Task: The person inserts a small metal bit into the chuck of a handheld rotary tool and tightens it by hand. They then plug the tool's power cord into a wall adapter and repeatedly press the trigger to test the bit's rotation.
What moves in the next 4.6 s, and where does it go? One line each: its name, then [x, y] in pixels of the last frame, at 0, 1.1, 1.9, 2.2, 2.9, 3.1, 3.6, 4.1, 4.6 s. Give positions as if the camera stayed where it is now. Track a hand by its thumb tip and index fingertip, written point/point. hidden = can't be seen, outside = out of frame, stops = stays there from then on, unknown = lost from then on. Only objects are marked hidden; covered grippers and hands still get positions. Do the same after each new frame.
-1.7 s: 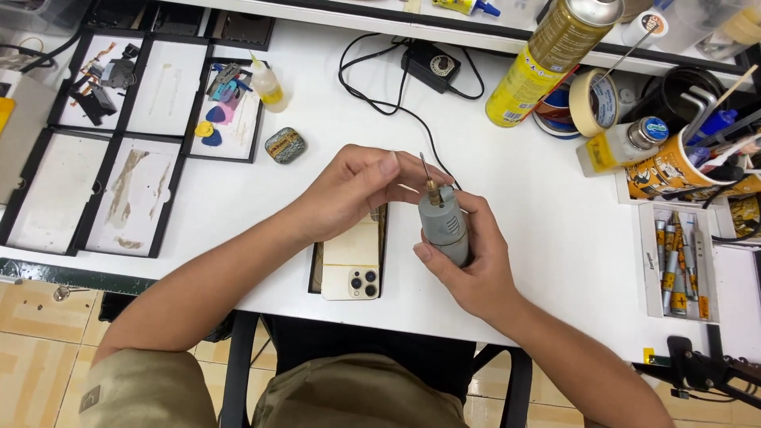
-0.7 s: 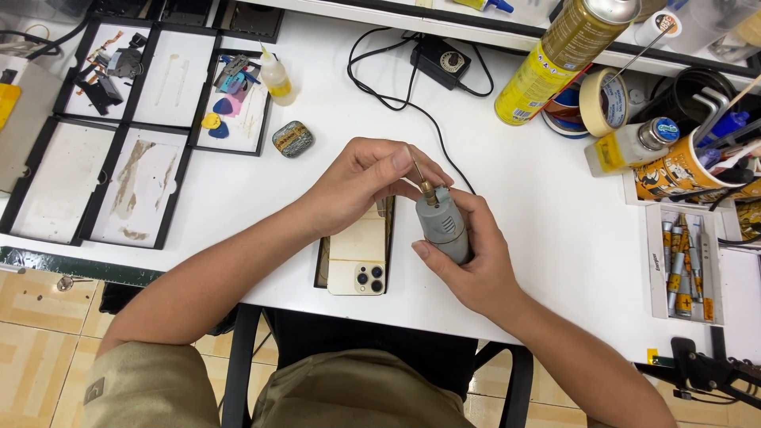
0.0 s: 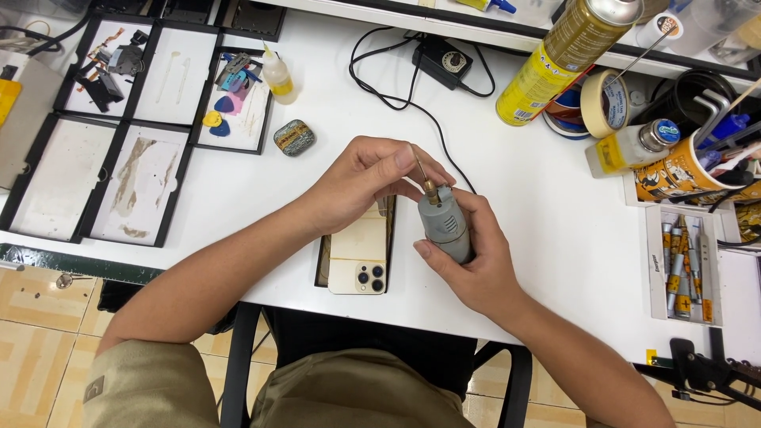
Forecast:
gray handheld rotary tool with metal bit: [445, 224] [470, 204] [461, 213] [460, 212] [456, 220] [455, 226] [442, 259] [440, 259] [479, 212]
left hand: [415, 148]/[442, 180] [375, 153]/[457, 129] [472, 61]/[452, 62] [461, 59]/[465, 56] [467, 65]/[464, 57] stops
right hand: [425, 244]/[442, 200] [445, 217]/[460, 181] [434, 231]/[453, 188] [433, 232]/[452, 190] [453, 214]/[463, 189] [457, 209]/[461, 195] [447, 227]/[436, 234] [446, 228]/[433, 233] [455, 239]/[439, 187]

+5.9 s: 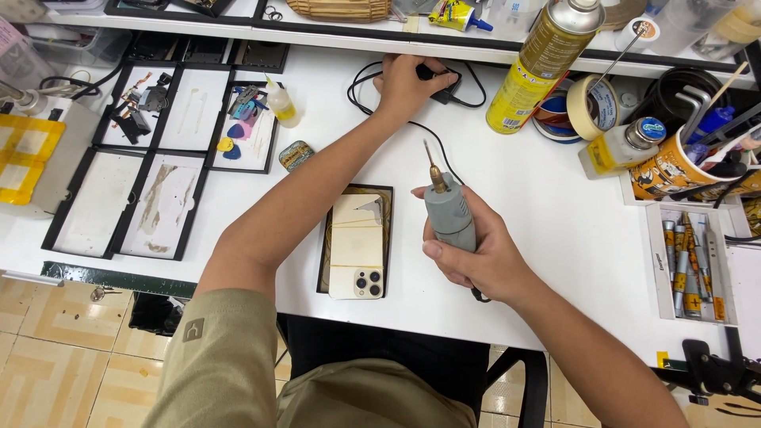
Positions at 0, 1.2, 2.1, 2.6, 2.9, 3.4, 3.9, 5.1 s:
gray handheld rotary tool with metal bit: [449, 215] [448, 236] [450, 232] stops
right hand: [425, 244]/[416, 192] [422, 270]/[414, 216] [424, 265]/[416, 211] stops

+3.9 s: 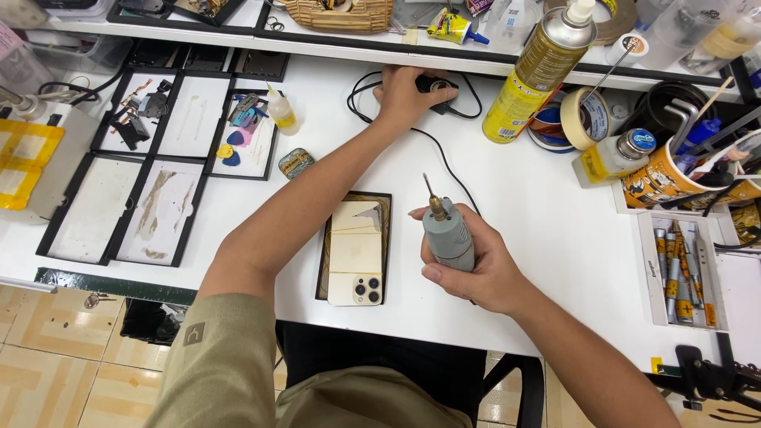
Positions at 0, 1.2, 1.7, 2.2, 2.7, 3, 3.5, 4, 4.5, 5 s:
gray handheld rotary tool with metal bit: [451, 237] [449, 236] [448, 236] [440, 228] [432, 223] [417, 223] [419, 216] stops
left hand: [457, 93]/[444, 79] [453, 89]/[442, 87] [453, 89]/[441, 87] [443, 102]/[437, 73] [379, 136]/[406, 125] [388, 176]/[403, 169] [389, 174]/[397, 173] [390, 183]/[402, 168] [396, 188]/[397, 177] [400, 192]/[400, 176]
right hand: [424, 270]/[416, 217] [422, 270]/[414, 218] [422, 270]/[414, 217] [420, 266]/[416, 188] [413, 266]/[413, 189] [408, 258]/[402, 208] [407, 250]/[411, 202] [409, 251]/[416, 201] [402, 246]/[409, 191] [405, 241]/[416, 189]

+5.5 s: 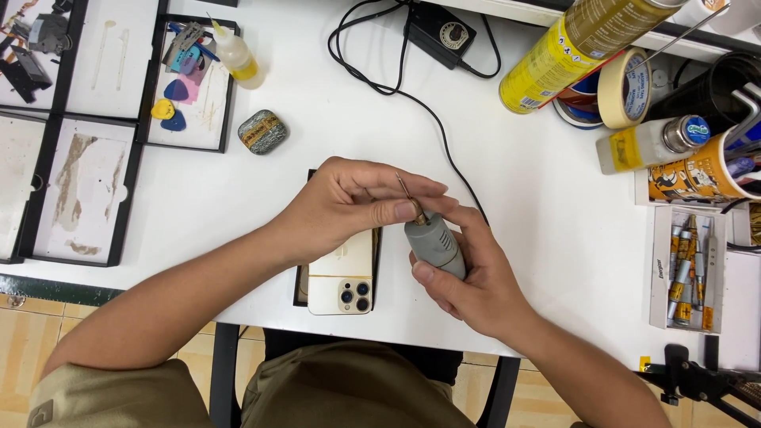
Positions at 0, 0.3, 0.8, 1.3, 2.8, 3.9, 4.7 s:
gray handheld rotary tool with metal bit: [435, 246] [436, 246] [435, 251] [430, 247] [429, 240] [424, 243] [424, 235]
left hand: [413, 213]/[437, 188] [415, 206]/[433, 191] [413, 207]/[436, 195] [424, 224]/[411, 211] [422, 254]/[427, 217] outside [372, 313]/[309, 259]
right hand: [418, 267]/[424, 205] [420, 263]/[418, 206] [427, 268]/[417, 219] [407, 264]/[430, 207] [420, 269]/[441, 188] [411, 271]/[436, 189] [425, 277]/[437, 182]

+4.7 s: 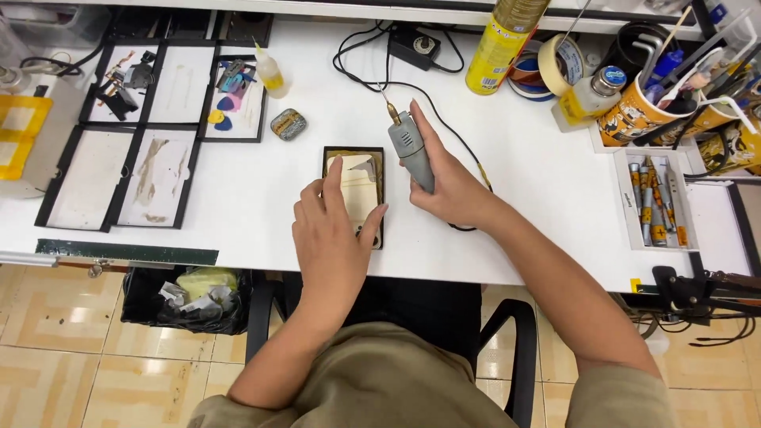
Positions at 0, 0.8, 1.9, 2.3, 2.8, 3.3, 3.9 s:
gray handheld rotary tool with metal bit: [413, 151] [434, 149] [427, 152] [428, 149] [428, 149] [425, 159] [426, 210]
left hand: [380, 210]/[331, 160] [438, 51]/[422, 33] [417, 63]/[412, 28] [435, 42]/[423, 40] [431, 49]/[419, 34] [433, 191]/[403, 146] [425, 222]/[419, 196]
right hand: [419, 189]/[415, 106] [417, 167]/[422, 108] [411, 171]/[414, 110] [413, 167]/[416, 107] [413, 169]/[417, 105] [420, 184]/[449, 100] [473, 240]/[473, 172]

